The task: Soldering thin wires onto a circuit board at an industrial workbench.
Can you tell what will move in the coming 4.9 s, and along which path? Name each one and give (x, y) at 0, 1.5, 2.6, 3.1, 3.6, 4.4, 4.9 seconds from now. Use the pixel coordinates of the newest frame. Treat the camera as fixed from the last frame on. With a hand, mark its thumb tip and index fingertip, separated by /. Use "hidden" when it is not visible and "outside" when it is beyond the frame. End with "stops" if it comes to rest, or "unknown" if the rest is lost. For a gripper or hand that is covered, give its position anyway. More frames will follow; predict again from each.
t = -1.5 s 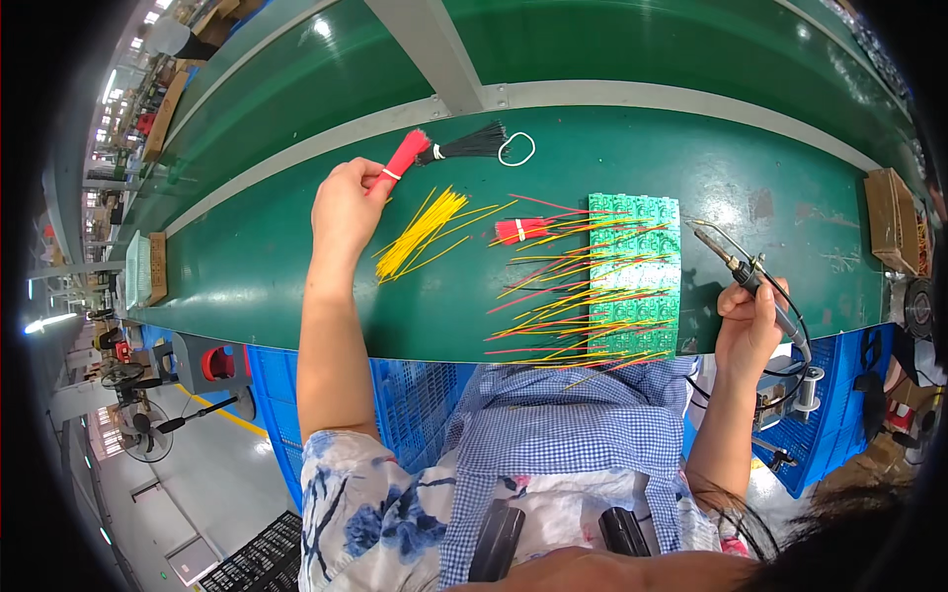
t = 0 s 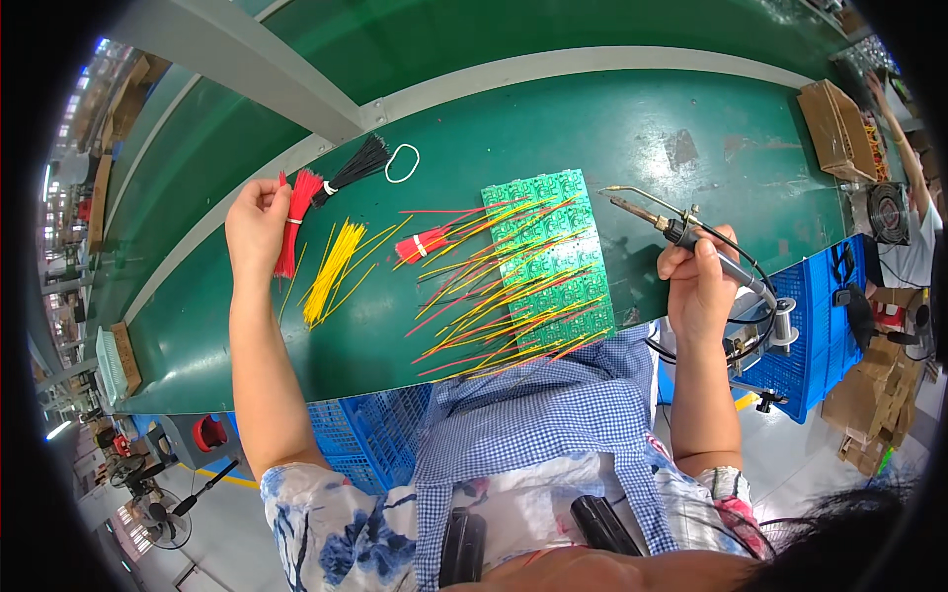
soldering iron with solder feeder: (681, 234) (675, 230) (678, 230) (673, 246) (647, 248) (634, 251) (665, 258)
small bunch of loose red wires: hidden (304, 145) (257, 136) (534, 234) (511, 243) stops
left hand: (286, 187)/(282, 190) (305, 151)/(308, 152) (258, 149)/(259, 143) (528, 241)/(526, 233) (513, 243)/(509, 241) stops
right hand: (705, 241)/(698, 236) (700, 235)/(693, 234) (701, 236)/(696, 233) (695, 247)/(692, 244) (663, 245)/(672, 248) (647, 251)/(659, 249) (682, 262)/(689, 259)

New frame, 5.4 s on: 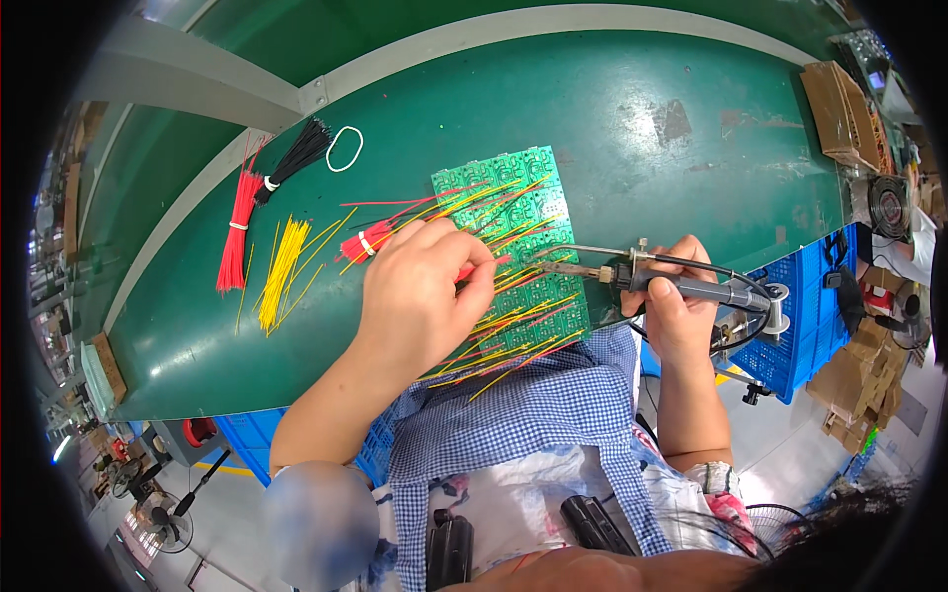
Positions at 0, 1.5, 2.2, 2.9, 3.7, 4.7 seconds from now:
soldering iron with solder feeder: (634, 277) (639, 307) (617, 308) (646, 310) (633, 339) (621, 338)
small bunch of loose red wires: (474, 271) (505, 306) (510, 302) (514, 301) (517, 340) (517, 338)
left hand: (479, 270)/(476, 268) (491, 308)/(490, 308) (495, 306)/(492, 307) (494, 308)/(490, 311) (502, 348)/(500, 348) (502, 347)/(499, 348)
right hand: (652, 278)/(665, 275) (664, 310)/(671, 297) (639, 315)/(653, 304) (664, 322)/(674, 308) (657, 345)/(667, 326) (639, 347)/(656, 332)

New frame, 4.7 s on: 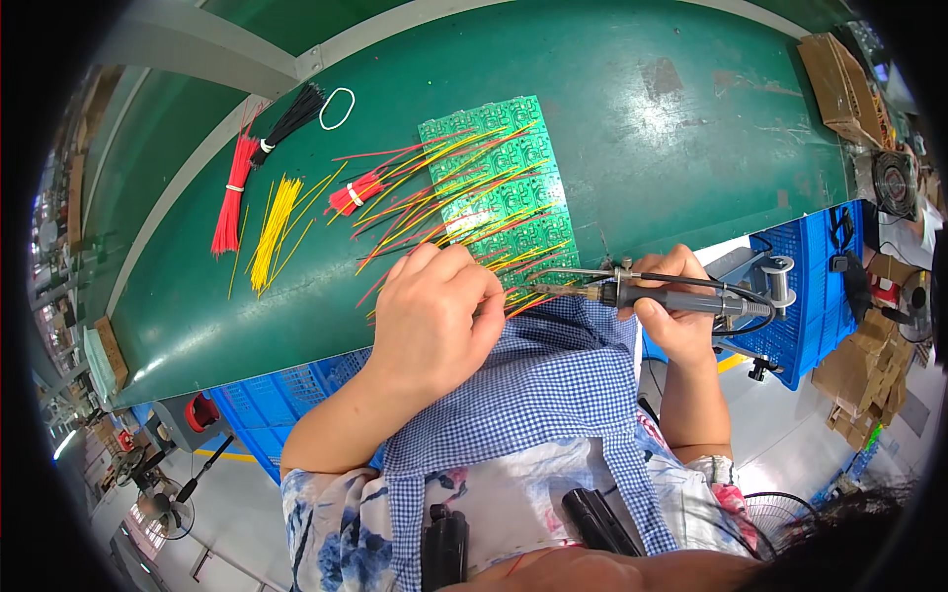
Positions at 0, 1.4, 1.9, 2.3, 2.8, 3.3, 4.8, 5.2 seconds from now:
soldering iron with solder feeder: (616, 293) (640, 289) (638, 294) (665, 289) (641, 294) (655, 264) (689, 217) (687, 215)
small bunch of loose red wires: (507, 292) (537, 286) (538, 285) (540, 285) (540, 282) hidden hidden hidden
left hand: (491, 301)/(487, 301) (516, 293)/(517, 293) (518, 294)/(518, 296) (518, 294)/(518, 296) (523, 289)/(518, 292) (508, 260)/(506, 258) (265, 162)/(252, 153) (261, 116)/(257, 119)
right hand: (635, 302)/(653, 288) (665, 296)/(673, 280) (656, 305)/(671, 290) (683, 299)/(694, 286) (659, 303)/(674, 289) (676, 275)/(686, 266) (711, 225)/(707, 219) (710, 223)/(707, 216)

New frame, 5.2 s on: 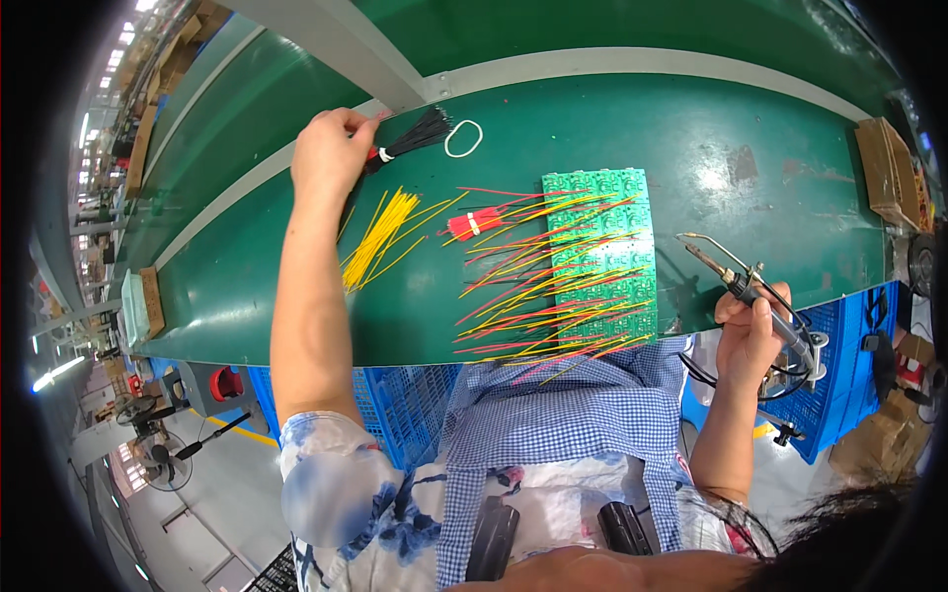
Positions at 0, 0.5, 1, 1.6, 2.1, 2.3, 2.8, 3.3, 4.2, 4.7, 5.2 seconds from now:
soldering iron with solder feeder: (745, 289) (738, 284) (740, 283) (739, 282) (740, 282) (740, 282) (728, 301) (703, 290) (697, 299) (723, 290) (704, 269)
few loose red wires: hidden (372, 118) (343, 105) (380, 118) (420, 88) (516, 114) (614, 272) (604, 260) (607, 262) (609, 261) (600, 232)
left hand: (371, 124)/(365, 125) (366, 123)/(358, 127) (345, 110)/(352, 112) (374, 125)/(376, 124) (409, 95)/(412, 90) (492, 132)/(496, 123) (598, 276)/(598, 271) (586, 267)/(586, 259) (584, 266)/(586, 262) (586, 266)/(588, 264) (579, 238)/(580, 233)
right hand: (762, 298)/(761, 292) (755, 295)/(756, 289) (753, 292)/(756, 289) (754, 292)/(753, 287) (756, 293)/(756, 290) (757, 291)/(755, 287) (751, 306)/(752, 302) (724, 291)/(730, 292) (710, 313)/(726, 307) (739, 298)/(745, 295) (721, 273)/(730, 274)

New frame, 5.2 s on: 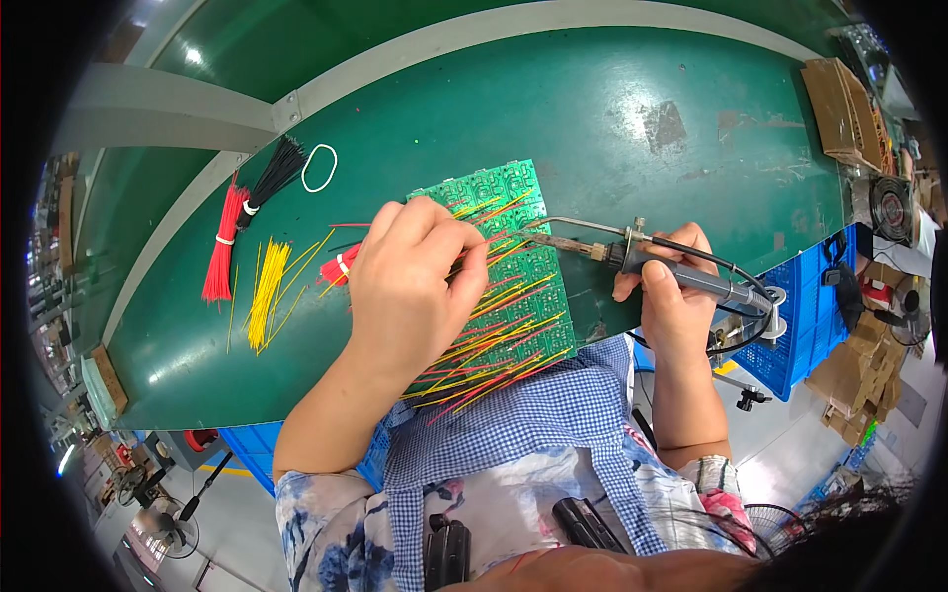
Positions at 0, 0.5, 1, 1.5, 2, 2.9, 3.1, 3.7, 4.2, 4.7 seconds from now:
soldering iron with solder feeder: (625, 258) (618, 257) (641, 237) (619, 221) (612, 220) (620, 225) (630, 225) (642, 223) stops
few loose red wires: (493, 238) (494, 237) (488, 224) (488, 200) (488, 199) (490, 200) (491, 199) (502, 197) (517, 190) (517, 189)
left hand: (471, 249)/(469, 246) (472, 249)/(470, 245) (462, 234)/(463, 227) (468, 203)/(460, 203) (463, 203)/(457, 204) (466, 208)/(457, 210) (464, 204)/(456, 206) (482, 202)/(478, 198) (496, 198)/(490, 199) (497, 197)/(491, 198)
right hand: (645, 262)/(658, 258) (638, 266)/(654, 259) (660, 244)/(669, 241) (640, 225)/(653, 226) (632, 226)/(648, 223) (638, 232)/(653, 228) (650, 233)/(661, 230) (666, 228)/(672, 227) (651, 231)/(665, 227) (655, 235)/(669, 231)

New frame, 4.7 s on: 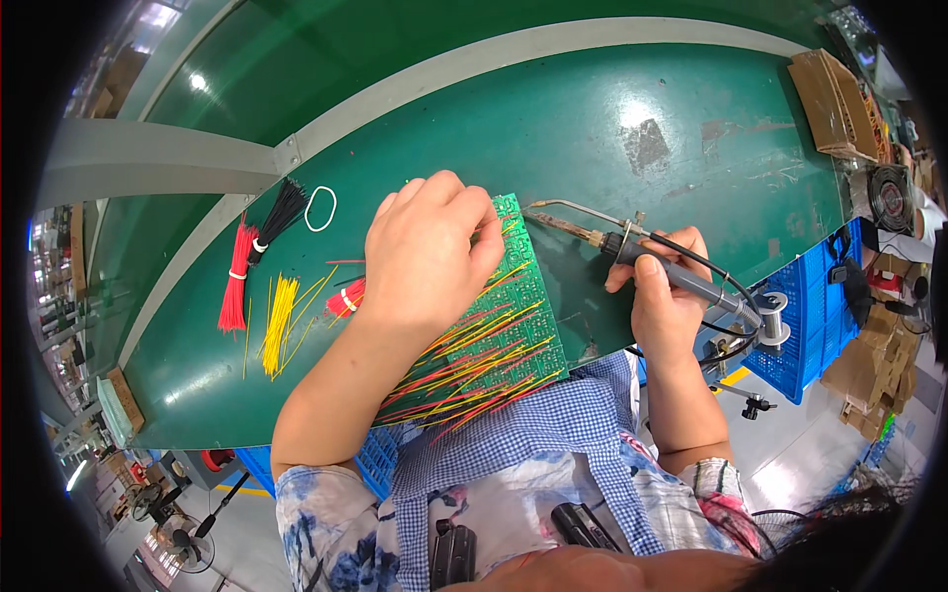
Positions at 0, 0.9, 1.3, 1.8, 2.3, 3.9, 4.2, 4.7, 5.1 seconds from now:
soldering iron with solder feeder: (622, 249) (649, 231) (651, 229) (657, 236) (645, 275) (647, 280) (641, 294) (626, 307) (627, 308)
single red wire: hidden hidden (255, 194) (265, 190) (515, 254) (512, 256) (521, 278) (522, 288) (525, 289)
left hand: (484, 230)/(478, 231) (255, 233)/(246, 228) (252, 205)/(250, 202) (257, 207)/(253, 197) (501, 256)/(491, 256) (496, 264)/(492, 249) (504, 282)/(501, 283) (503, 292)/(498, 292) (505, 292)/(501, 292)
right hand: (639, 256)/(654, 251) (670, 239)/(670, 235) (671, 238)/(672, 234) (679, 248)/(677, 240) (665, 281)/(673, 277) (666, 289)/(673, 285) (659, 302)/(667, 295) (643, 312)/(657, 306) (644, 312)/(659, 306)

